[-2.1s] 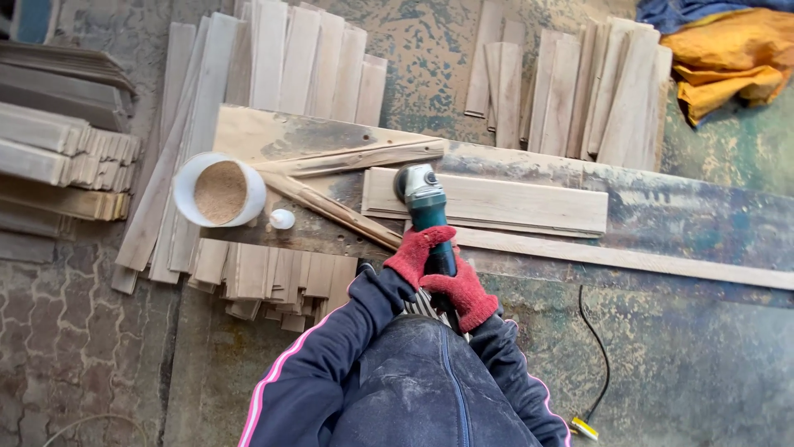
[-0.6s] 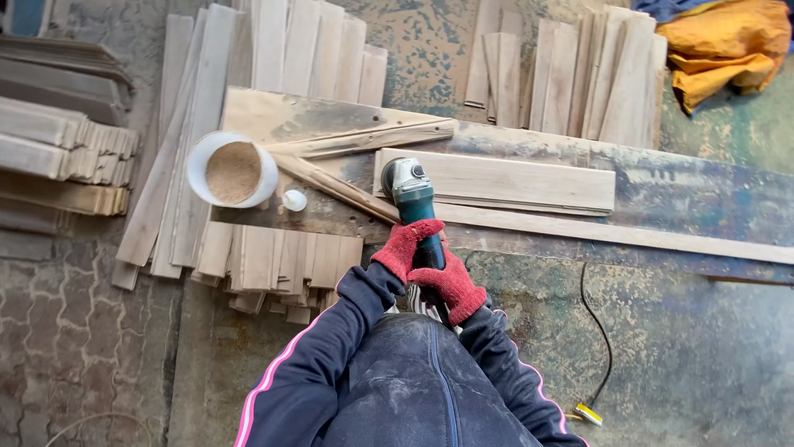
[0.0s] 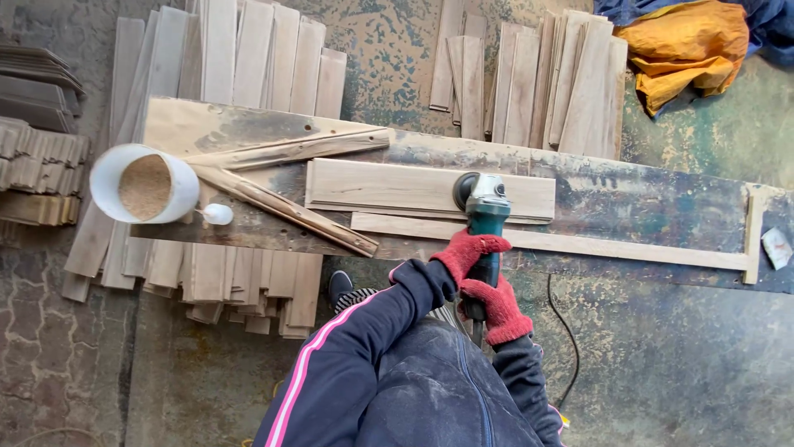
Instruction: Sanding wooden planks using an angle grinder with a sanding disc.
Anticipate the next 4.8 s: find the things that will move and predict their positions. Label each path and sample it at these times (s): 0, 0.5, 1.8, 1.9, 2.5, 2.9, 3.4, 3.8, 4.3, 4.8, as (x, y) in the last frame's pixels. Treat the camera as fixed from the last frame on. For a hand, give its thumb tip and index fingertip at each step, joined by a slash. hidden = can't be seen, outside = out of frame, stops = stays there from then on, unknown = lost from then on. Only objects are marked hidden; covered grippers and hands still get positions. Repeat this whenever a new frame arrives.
teal angle grinder with sanding disc: (485, 227) (457, 225) (522, 221) (514, 220) (441, 211) (569, 237) (774, 298) outside (766, 243) (724, 230)
left hand: (503, 246)/(492, 238) (474, 243)/(467, 238) (536, 241)/(522, 233) (530, 241)/(515, 233) (459, 227)/(453, 225) (585, 271)/(576, 258) (768, 316)/(754, 308) outside (689, 261)/(687, 245) (590, 249)/(584, 237)
right hand: (454, 284)/(470, 280) (436, 290)/(451, 284) (501, 285)/(512, 279) (496, 284)/(507, 279) (434, 279)/(447, 265) (529, 297)/(533, 291) (698, 337)/(668, 288) (746, 331)/(711, 278) (740, 294)/(716, 258) (692, 264)/(716, 253)

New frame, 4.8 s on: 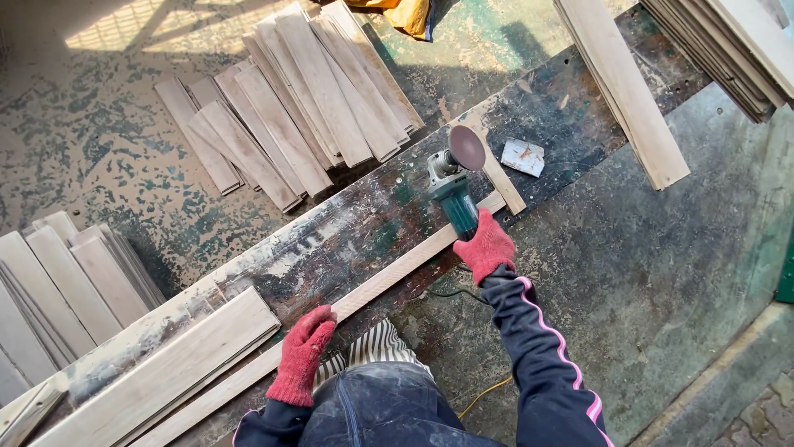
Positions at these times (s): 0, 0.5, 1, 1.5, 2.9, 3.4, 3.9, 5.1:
teal angle grinder with sanding disc: (457, 199) (453, 200) (448, 181) stops
small piece of sandpaper: (522, 156) (522, 156) (522, 156) (522, 149) (187, 289) (195, 278) (211, 285) (104, 380)
left hand: (330, 328)/(327, 310) (342, 317)/(340, 299) (336, 317)/(334, 300) (292, 353)/(287, 341) (70, 388)/(48, 370) stops
right hand: (460, 245)/(478, 213) (462, 243)/(476, 199) (487, 212)/(509, 189) (519, 160)/(532, 156) (186, 323)/(201, 288) (199, 308)/(205, 278) (214, 322)/(218, 292) (119, 412)/(113, 371)

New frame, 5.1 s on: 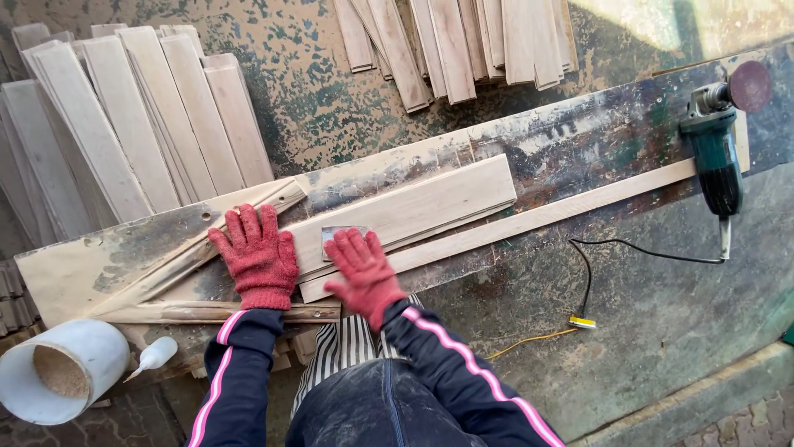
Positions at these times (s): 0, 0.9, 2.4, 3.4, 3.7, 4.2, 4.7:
small piece of sandpaper: (337, 240) (413, 183) (363, 232) (287, 279) (249, 299) (234, 307) (219, 315)
left hand: (289, 232)/(266, 206) (288, 234)/(266, 209) (289, 237)/(267, 210) (250, 310)/(221, 304) (243, 315)/(217, 309) stops
right hand: (332, 276)/(337, 233) (379, 226)/(402, 190) (353, 275)/(366, 236) (312, 319)/(289, 289) (286, 337)/(256, 306) (273, 342)/(242, 321) (261, 351)/(229, 317)

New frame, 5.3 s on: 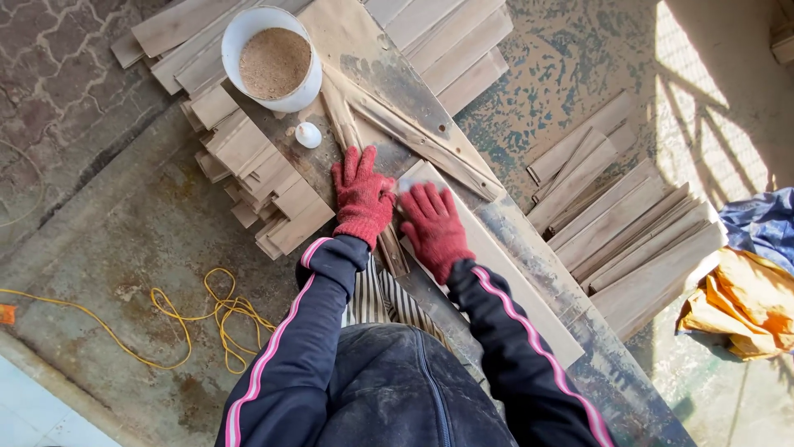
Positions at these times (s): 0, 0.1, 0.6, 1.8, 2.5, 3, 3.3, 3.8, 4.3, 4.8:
small piece of sandpaper: (408, 187) (427, 212) (416, 198) hidden hidden (511, 264) (448, 215) (431, 194) (421, 187) (409, 179)
right hand: (401, 227)/(404, 199) (413, 245)/(416, 217) (405, 232)/(407, 204) (472, 255)/(503, 252) (435, 215)/(464, 204) (470, 259)/(498, 255) (417, 234)/(436, 214) (399, 218)/(411, 195) (395, 208)/(405, 185) (396, 212)/(403, 185)

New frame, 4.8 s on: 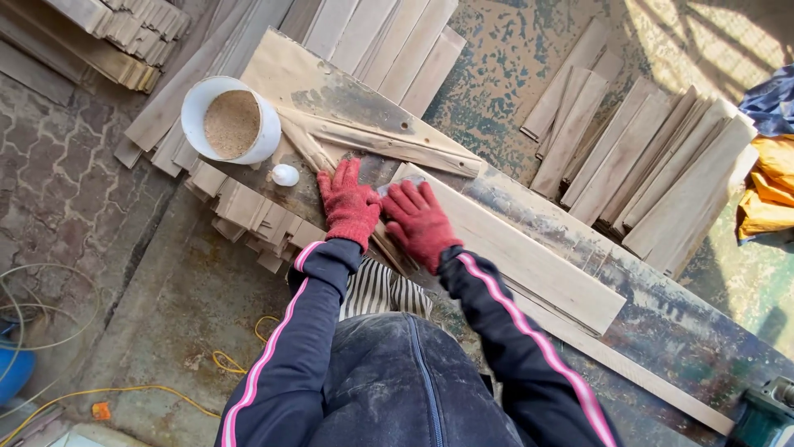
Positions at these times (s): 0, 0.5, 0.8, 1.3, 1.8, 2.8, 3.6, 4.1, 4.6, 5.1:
small piece of sandpaper: (388, 191) (405, 186) (401, 172) (605, 298) (569, 276) (485, 223) (622, 315) (624, 325) (643, 316) (607, 294)
wide pale grooved wooden plank: (506, 248) (506, 248) (506, 248) (506, 248) (506, 248) (506, 248) (513, 247) (542, 270) (543, 275) (534, 270)
left hand: (381, 198)/(378, 195) (381, 198)/(376, 195) (380, 198)/(375, 194) (383, 199)/(378, 196) (393, 201)/(388, 196) (398, 198)/(389, 193) (451, 195)/(449, 172) (522, 215)/(483, 199) (522, 237)/(485, 218) (492, 229)/(472, 219)
right hand: (386, 227)/(385, 199) (402, 225)/(398, 202) (382, 224)/(386, 193) (572, 296)/(592, 293) (471, 229)/(492, 207) (453, 249)/(475, 222) (587, 302)/(608, 296) (594, 312)/(617, 307) (611, 310)/(625, 299) (594, 293)/(602, 284)

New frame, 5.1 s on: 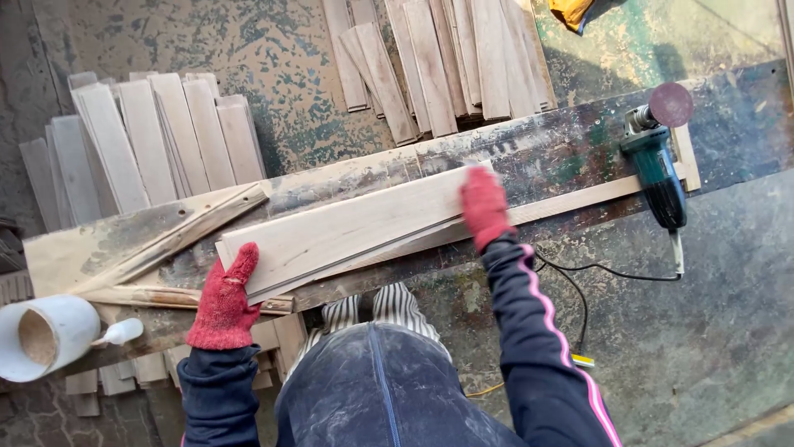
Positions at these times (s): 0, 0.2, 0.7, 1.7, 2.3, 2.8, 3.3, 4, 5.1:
small piece of sandpaper: (459, 185) (448, 188) (393, 224) (483, 182) (493, 165) (471, 176) (469, 183) (471, 186) (420, 230)
wide pale grooved wooden plank: (357, 231) (360, 232) (367, 234) (383, 247) (379, 249) (369, 252) (371, 259) (387, 261) (388, 263)
left hand: (248, 248)/(251, 248) (246, 247)/(243, 250) (255, 251)/(252, 254) (256, 282)/(256, 274) (289, 319)/(252, 281) (228, 288)/(249, 298) (285, 336)/(237, 303) (295, 354)/(257, 313) (275, 328)/(266, 313)
right hand: (464, 189)/(464, 177) (434, 218)/(439, 198) (376, 274)/(380, 229) (454, 203)/(461, 186) (471, 180)/(477, 167) (453, 207)/(458, 189) (454, 213)/(458, 198) (457, 214)/(460, 196) (409, 269)/(407, 239)

